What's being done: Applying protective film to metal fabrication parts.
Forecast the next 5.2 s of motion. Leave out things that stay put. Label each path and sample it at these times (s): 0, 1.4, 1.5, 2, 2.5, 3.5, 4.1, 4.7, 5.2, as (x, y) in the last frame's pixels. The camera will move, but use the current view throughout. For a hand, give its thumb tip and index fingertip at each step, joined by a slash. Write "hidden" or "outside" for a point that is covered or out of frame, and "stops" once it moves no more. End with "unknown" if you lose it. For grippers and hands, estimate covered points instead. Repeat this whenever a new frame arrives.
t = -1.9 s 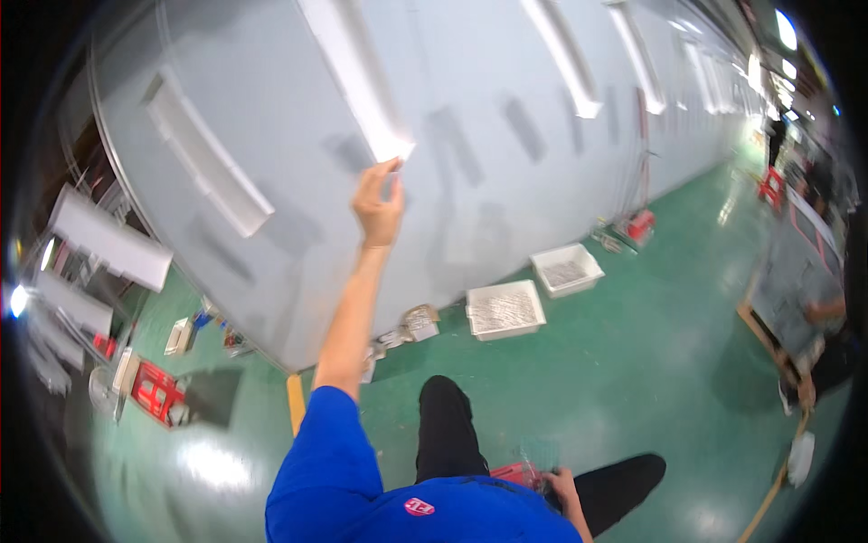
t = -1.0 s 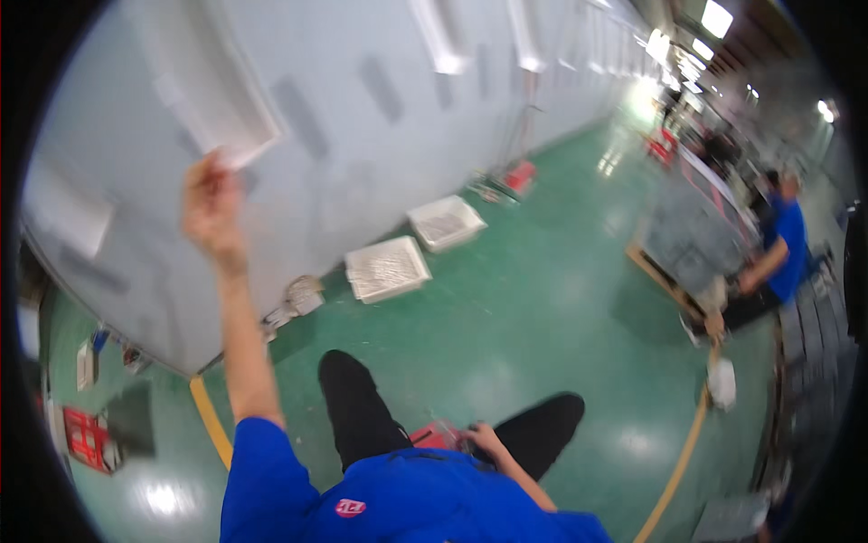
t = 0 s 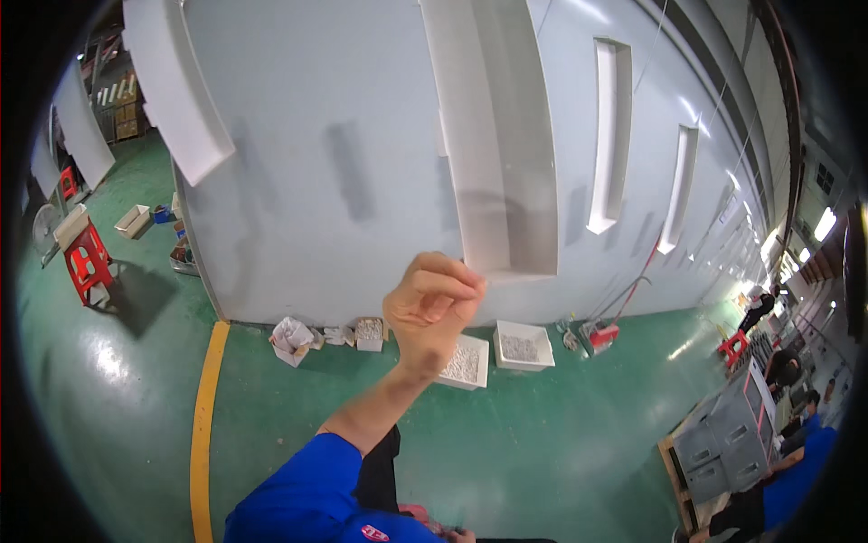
white metal channel panel: (494, 136) (398, 148) (384, 132) (178, 66) stops
white metal channel panel: (679, 187) (679, 187) (679, 187) (679, 187) (679, 187) (599, 136) (618, 165) (654, 196) (644, 203)
left hand: (475, 296)/(467, 297) (390, 279)/(392, 249) (363, 255)/(368, 229) (390, 421)/(392, 419) outside (585, 243)/(595, 233) (589, 278)/(594, 273) (605, 333)/(616, 332) (581, 338)/(600, 333)

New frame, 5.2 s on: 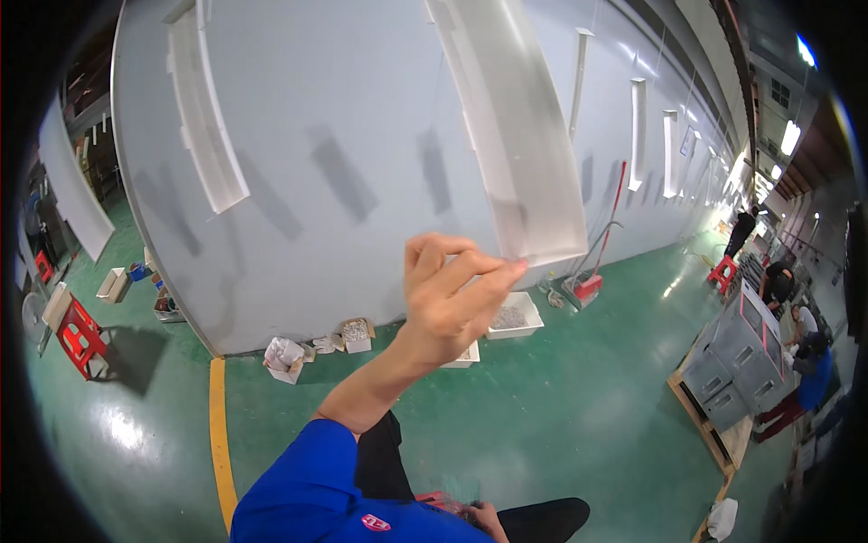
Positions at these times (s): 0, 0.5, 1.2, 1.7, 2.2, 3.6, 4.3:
white metal channel panel: (518, 129) (467, 125) (318, 94) stops
white metal channel panel: (579, 84) (579, 84) (579, 84) (579, 84) (508, 116) (403, 149) (401, 156)
clear film sheet with green dots: (461, 489) (457, 494) (454, 494) (456, 494) (455, 491) (468, 500) (473, 471)
left hand: (506, 276)/(518, 265) (457, 258)/(476, 244) (421, 238)/(429, 221) (530, 200)/(520, 170) (485, 181)/(481, 159) (426, 262)/(423, 238) (414, 267)/(411, 249)
right hand: (464, 509)/(467, 509) (461, 508)/(464, 508) (457, 506)/(462, 506) (459, 507)/(463, 508) (459, 506)/(464, 508) (469, 512)/(472, 511) (477, 471)/(473, 475)

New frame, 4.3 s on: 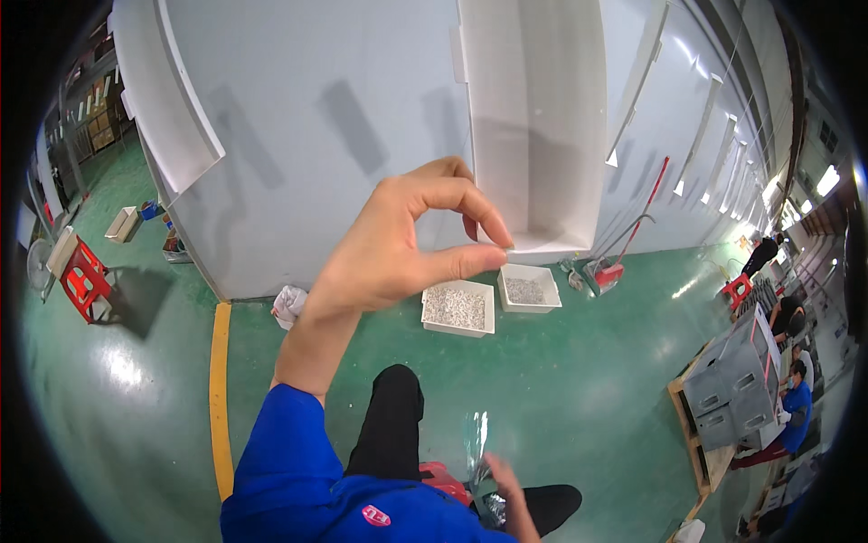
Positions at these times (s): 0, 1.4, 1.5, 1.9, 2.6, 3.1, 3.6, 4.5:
white metal channel panel: (534, 122) (344, 39) (335, 28) (318, 9) (308, 13) (290, 24) (278, 21) hidden
clear film sheet with green dots: (477, 455) (360, 170) (361, 176) (369, 178) (366, 171) (361, 175) (348, 160) (308, 112)
left hand: (499, 266)/(497, 242) (341, 150)/(331, 137) (332, 148)/(322, 136) (323, 143)/(315, 137) (311, 141)/(304, 134) (302, 138)/(292, 134) (274, 118)/(267, 113) unknown
right hand: (482, 457)/(476, 459) (366, 125)/(364, 119) (359, 126)/(356, 121) (352, 127)/(347, 121) (345, 123)/(342, 117) (338, 125)/(330, 116) (327, 104)/(318, 99) (270, 75)/(258, 85)

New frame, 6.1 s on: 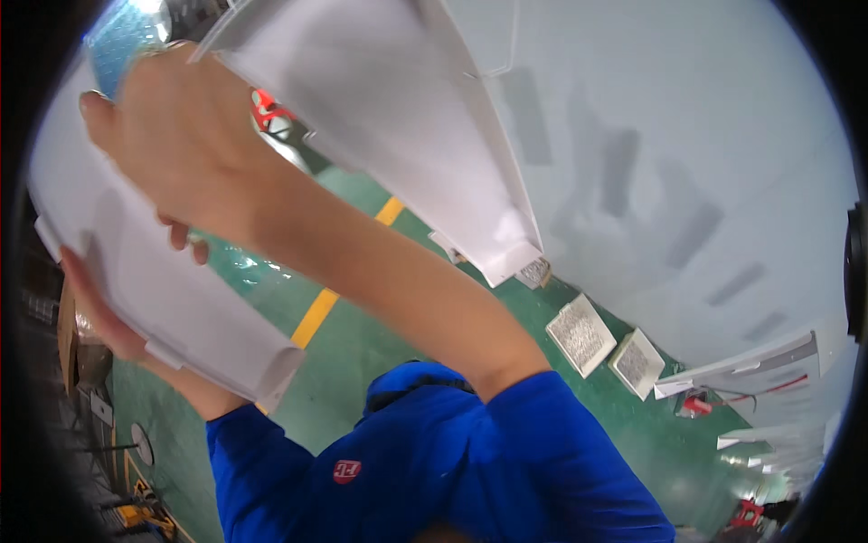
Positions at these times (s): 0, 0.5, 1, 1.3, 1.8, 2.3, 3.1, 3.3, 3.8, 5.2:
white metal channel panel: (142, 258) (226, 363) (383, 471) (482, 508) outside hidden hidden hidden hidden (754, 537)
clear film sheet with green dots: (231, 258) (225, 260) (221, 261) (446, 424) (586, 479) outside (717, 541) outside outside hidden
right hand: (119, 156)/(156, 169) (151, 165)/(164, 150) (196, 184)/(214, 138) (368, 340)/(367, 334) (597, 465)/(596, 462) (667, 523)/(665, 519) (732, 528)/(730, 527) (729, 536)/(727, 534) outside/(712, 540) unknown

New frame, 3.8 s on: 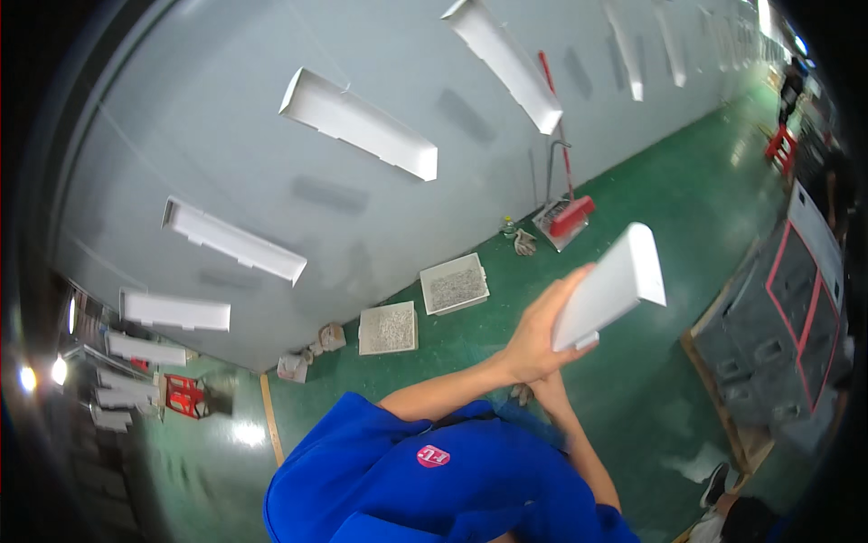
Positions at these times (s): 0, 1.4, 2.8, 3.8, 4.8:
white metal channel panel: (610, 288) (711, 208) (739, 143) (748, 111) (759, 101)
clear film sheet with green dots: (526, 411) hidden hidden (732, 185) (761, 169)
left hand: (590, 342)/(583, 263) (717, 225)/(705, 179) (741, 157)/(736, 132) (748, 119)/(746, 103) (761, 105)/(755, 98)

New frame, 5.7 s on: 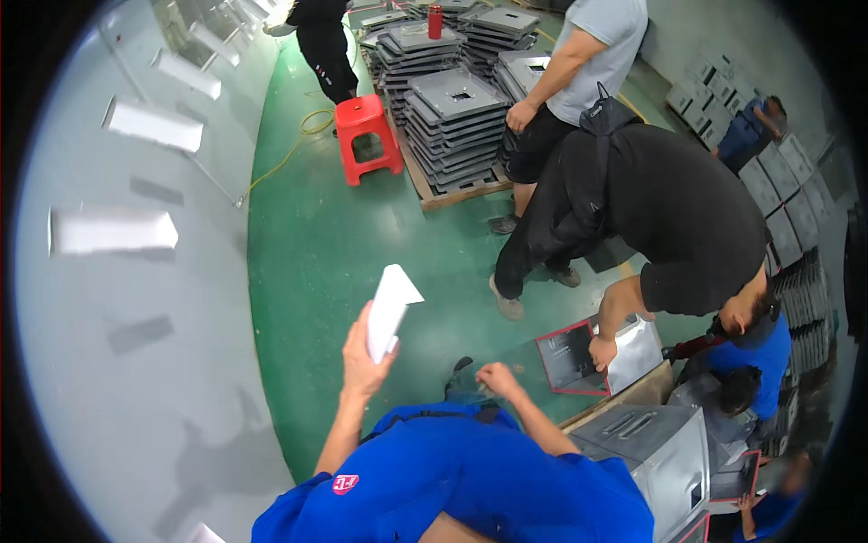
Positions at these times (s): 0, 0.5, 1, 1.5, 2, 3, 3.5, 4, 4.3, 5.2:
white metal channel panel: (389, 312) (439, 206) (521, 128) (514, 37) (499, 16) outside (578, 4) outside outside outside
clear film sheet with green dots: (469, 391) (473, 298) (494, 256) (551, 201) (568, 155) (629, 157) (648, 115) (615, 73) (612, 71) (551, 20)
left hand: (395, 344)/(369, 303) (433, 240)/(426, 193) (503, 150)/(510, 114) (523, 48)/(523, 51) (507, 17)/(495, 11) outside (590, 12)/(580, 7) (581, 4)/(572, 1) outside outside
right hand: (477, 372)/(478, 376) (479, 267)/(479, 272) (501, 222)/(502, 227) (556, 193)/(557, 196) (576, 154)/(577, 155) (635, 155)/(636, 154) (650, 114)/(644, 111) (609, 74)/(609, 76) (603, 69)/(610, 72) (550, 18)/(549, 18)

